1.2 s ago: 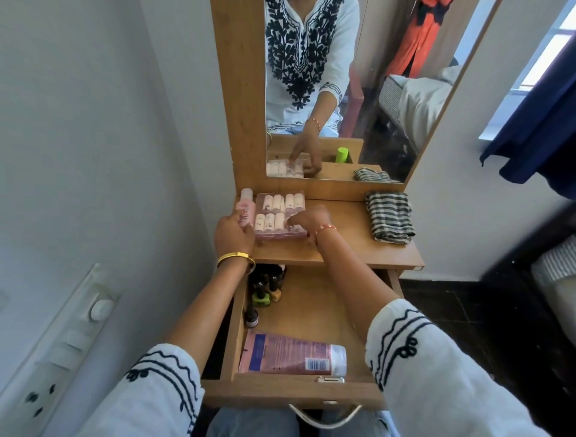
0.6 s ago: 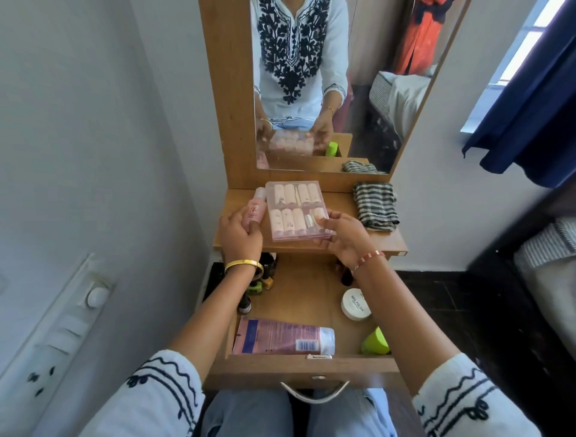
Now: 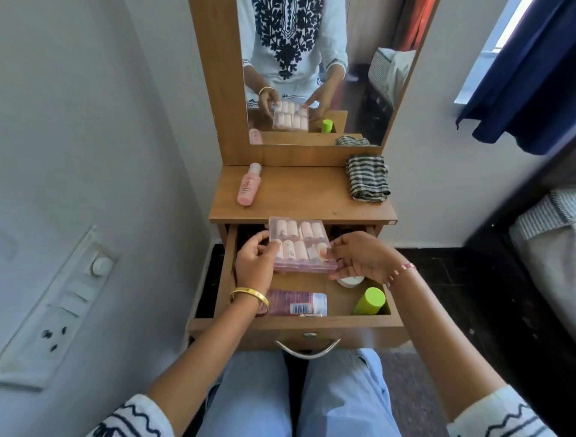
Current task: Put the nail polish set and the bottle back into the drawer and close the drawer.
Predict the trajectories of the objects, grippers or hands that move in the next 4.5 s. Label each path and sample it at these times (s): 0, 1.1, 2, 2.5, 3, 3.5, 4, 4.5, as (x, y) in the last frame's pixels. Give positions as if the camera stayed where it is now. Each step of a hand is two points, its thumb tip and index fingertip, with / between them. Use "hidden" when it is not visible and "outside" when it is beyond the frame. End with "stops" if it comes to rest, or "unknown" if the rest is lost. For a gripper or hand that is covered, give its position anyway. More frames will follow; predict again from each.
small pink bottle: (249, 186) (249, 186) (249, 186) (250, 183) (252, 188) (298, 244) (307, 280) (314, 281)
left hand: (275, 239)/(271, 231) (283, 265)/(279, 257) (265, 218)/(277, 215) (239, 195)/(235, 186) (242, 203)/(240, 193) (279, 234)/(279, 225) (290, 279)/(287, 274) (293, 281)/(289, 275)
right hand: (322, 255)/(323, 254) (322, 261)/(324, 256) (305, 216)/(302, 212) (254, 190)/(260, 195) (250, 194)/(261, 198) (313, 259)/(308, 250) (318, 280)/(319, 264) (332, 273)/(331, 262)

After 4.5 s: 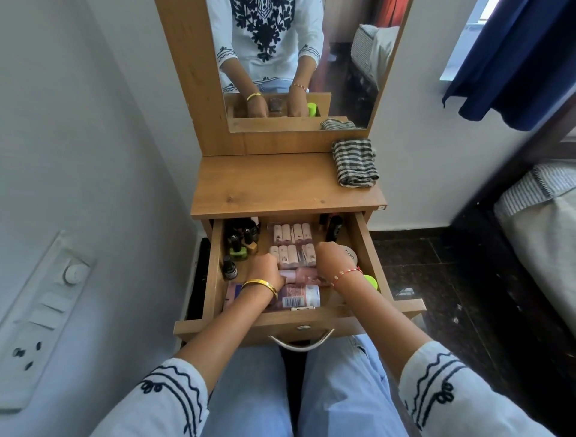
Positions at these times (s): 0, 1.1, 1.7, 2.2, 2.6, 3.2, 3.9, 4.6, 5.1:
small pink bottle: (303, 276) (298, 288) (304, 295) (304, 295) (304, 295) (304, 295) (304, 295) hidden hidden
wooden drawer with metal handle: (301, 323) (301, 323) (301, 323) (301, 323) (300, 327) (295, 290) (294, 275) (291, 243) (289, 227)
left hand: (283, 273)/(279, 267) (275, 279)/(275, 279) (283, 294)/(280, 286) (285, 266)/(284, 264) (287, 331)/(286, 310) (274, 294)/(273, 278) (253, 269)/(260, 272) (238, 235)/(247, 247) (241, 218)/(248, 223)
right hand: (323, 263)/(321, 251) (300, 288)/(305, 272) (314, 292)/(314, 274) (301, 274)/(298, 267) (318, 335)/(303, 308) (313, 288)/(303, 269) (314, 260)/(317, 277) (319, 232)/(335, 242) (315, 216)/(330, 225)

